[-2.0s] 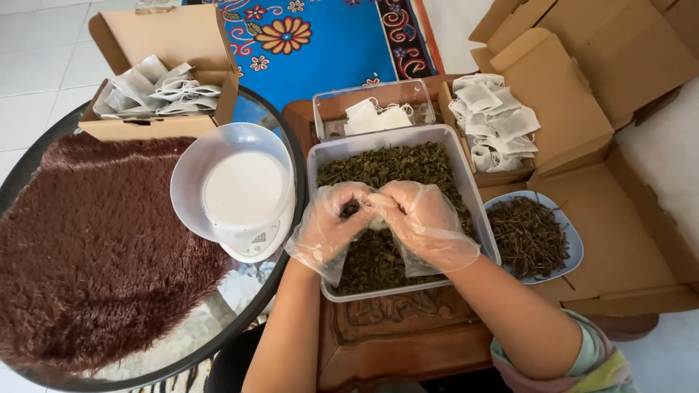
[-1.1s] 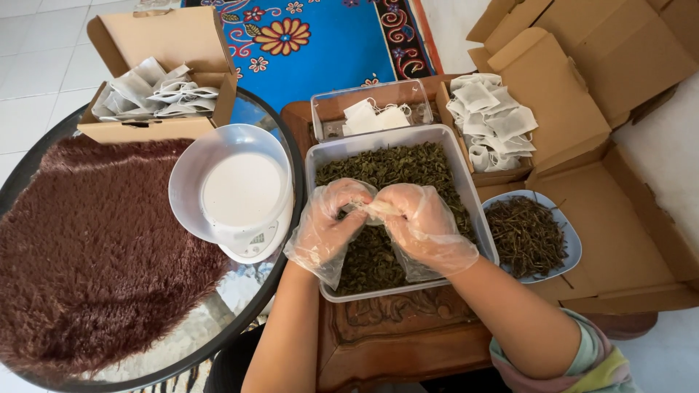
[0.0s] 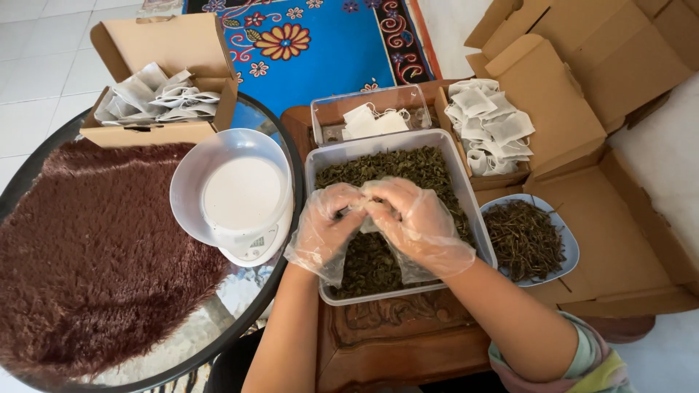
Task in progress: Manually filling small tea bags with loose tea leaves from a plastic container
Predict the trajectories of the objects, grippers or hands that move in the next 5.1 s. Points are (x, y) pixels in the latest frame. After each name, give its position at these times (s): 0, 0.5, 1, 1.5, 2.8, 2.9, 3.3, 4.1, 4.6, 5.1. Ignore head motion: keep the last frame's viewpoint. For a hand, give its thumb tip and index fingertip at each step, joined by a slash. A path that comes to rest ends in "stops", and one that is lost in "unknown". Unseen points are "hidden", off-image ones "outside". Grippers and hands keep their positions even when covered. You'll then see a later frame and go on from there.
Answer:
white filled tea bag: (369, 218) (366, 221) (368, 212) (369, 210) (363, 231) (369, 224) (360, 243) (371, 215) (441, 122) (505, 127)
left hand: (371, 207)/(366, 210) (369, 202)/(367, 196) (369, 198)/(364, 193) (366, 194)/(363, 193) (350, 180)/(350, 186) (350, 180)/(352, 186) (355, 184)/(357, 188) (374, 225)/(363, 208) (383, 223)/(379, 217) (378, 247)/(368, 226)
right hand: (369, 206)/(364, 190) (366, 213)/(367, 211) (373, 208)/(374, 197) (379, 213)/(378, 204) (385, 223)/(382, 229) (377, 228)/(373, 237) (377, 235)/(376, 238) (370, 218)/(371, 214) (474, 136)/(479, 134) (377, 251)/(362, 212)

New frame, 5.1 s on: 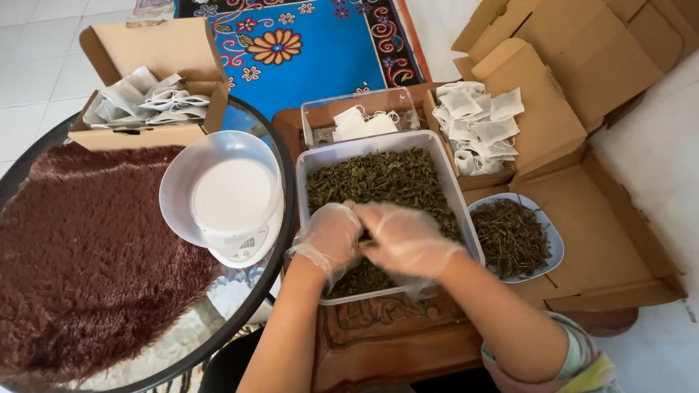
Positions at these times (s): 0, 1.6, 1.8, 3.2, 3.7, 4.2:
left hand: (367, 248)/(357, 228) (242, 236)/(211, 239) (354, 259)/(357, 250) (352, 255)/(349, 247) (350, 257)/(358, 245) (355, 267)/(354, 264)
right hand: (366, 252)/(351, 213) (312, 207)/(323, 196) (331, 259)/(358, 242) (364, 280)/(380, 258) (356, 288)/(374, 262) (371, 296)/(386, 275)

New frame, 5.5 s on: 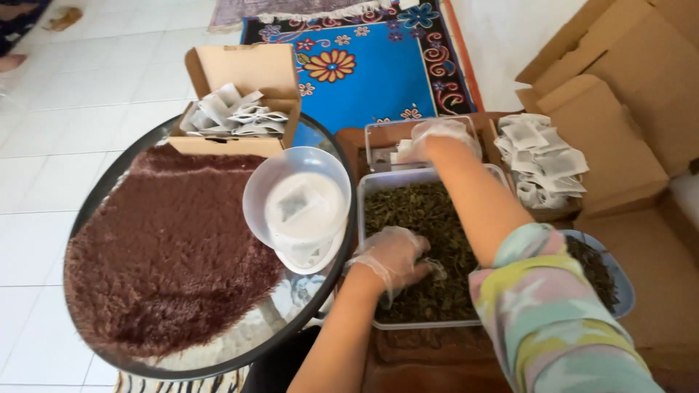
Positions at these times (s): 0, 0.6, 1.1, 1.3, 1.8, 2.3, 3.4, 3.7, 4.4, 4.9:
white drawstring tea bag: hidden (407, 143) (427, 167) (419, 210) (434, 223) (428, 216) (440, 218) (439, 222) (424, 217) (424, 211)
left hand: (432, 262)/(427, 249) (435, 257)/(431, 243) (430, 227)/(436, 226) (420, 233)/(412, 231) (430, 230)/(420, 239) (436, 230)/(431, 234) (427, 231)/(425, 238) (436, 233)/(428, 244) (427, 233)/(415, 244) (427, 236)/(413, 240)
right hand: (404, 153)/(426, 149) (426, 140)/(412, 131) (445, 180)/(439, 177) (440, 233)/(438, 224) (449, 230)/(447, 222) (436, 232)/(432, 229) (425, 243)/(431, 232) (435, 244)/(438, 242) (436, 241)/(434, 238) (441, 246)/(425, 219)

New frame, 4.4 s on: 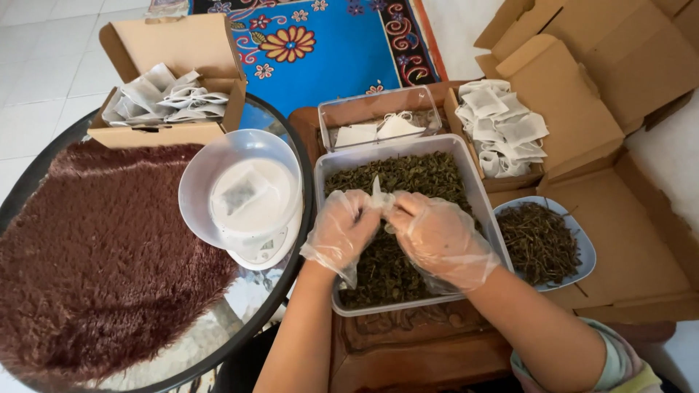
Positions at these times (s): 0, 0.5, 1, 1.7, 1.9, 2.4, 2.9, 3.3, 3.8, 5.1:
white drawstring tea bag: (379, 196) (378, 189) (377, 183) (379, 200) (392, 222) (390, 228) (386, 232) (371, 211) (366, 205) (372, 224)
left hand: (381, 213)/(371, 226) (381, 216)/(368, 222) (389, 217)/(379, 209) (388, 212)/(371, 225) (394, 226)/(371, 238) (399, 234)/(402, 222) (380, 234)/(380, 228) (369, 213)/(369, 214) (372, 205)/(370, 203) (394, 233)/(379, 221)
right hand: (394, 221)/(392, 217) (400, 225)/(382, 198) (400, 227)/(387, 197) (391, 232)/(387, 196) (385, 231)/(387, 192) (382, 245)/(384, 200) (385, 243)/(378, 218) (386, 241)/(388, 220) (410, 251)/(389, 232) (401, 219)/(393, 215)

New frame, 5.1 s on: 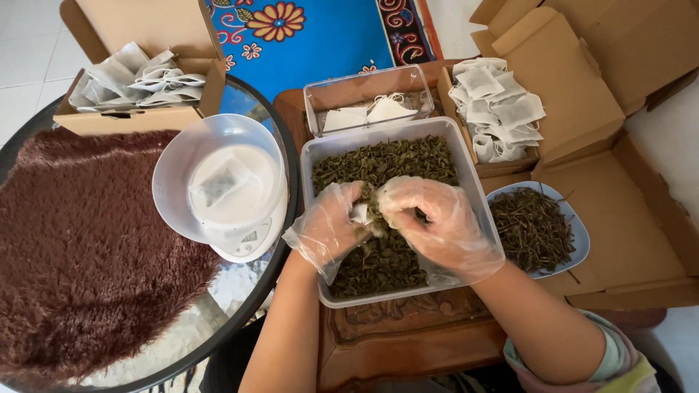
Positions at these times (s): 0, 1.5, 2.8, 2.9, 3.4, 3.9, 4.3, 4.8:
pinch of tea leaves: (371, 198) (397, 190) (392, 188) (392, 188) (387, 203) (383, 209) (381, 208) hidden
left hand: (384, 222)/(369, 209) (383, 215)/(389, 206) (379, 216)/(370, 204) (380, 215)/(372, 204) (381, 224)/(375, 207) (381, 220)/(380, 203) (382, 217)/(379, 205) (385, 219)/(381, 209)
right hand: (389, 209)/(381, 206) (404, 191)/(392, 171) (396, 197)/(384, 184) (393, 200)/(375, 181) (397, 202)/(385, 195) (396, 204)/(380, 195) (388, 207)/(373, 197) (384, 210)/(363, 204)

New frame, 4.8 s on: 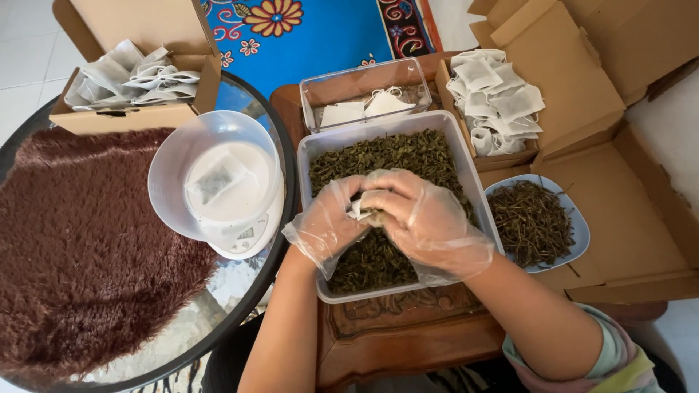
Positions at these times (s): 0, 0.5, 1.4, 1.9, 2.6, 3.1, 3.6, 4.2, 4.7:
white drawstring tea bag: (358, 210) (364, 198) (366, 202) (366, 215) (360, 187) (343, 182) (342, 184) (359, 209) (361, 210)
left hand: (383, 214)/(379, 204) (373, 210)/(377, 207) (377, 215)/(378, 209) (387, 216)/(378, 211) (370, 202)/(373, 189) (362, 187)/(362, 180) (358, 196)/(358, 187) (378, 218)/(367, 212) (387, 223)/(375, 212)
right hand: (382, 205)/(359, 199) (390, 192)/(389, 178) (396, 193)/(384, 185) (380, 214)/(370, 208) (392, 195)/(388, 180) (376, 275)/(363, 247) (380, 206)/(370, 190) (389, 203)/(378, 179) (387, 207)/(364, 181)

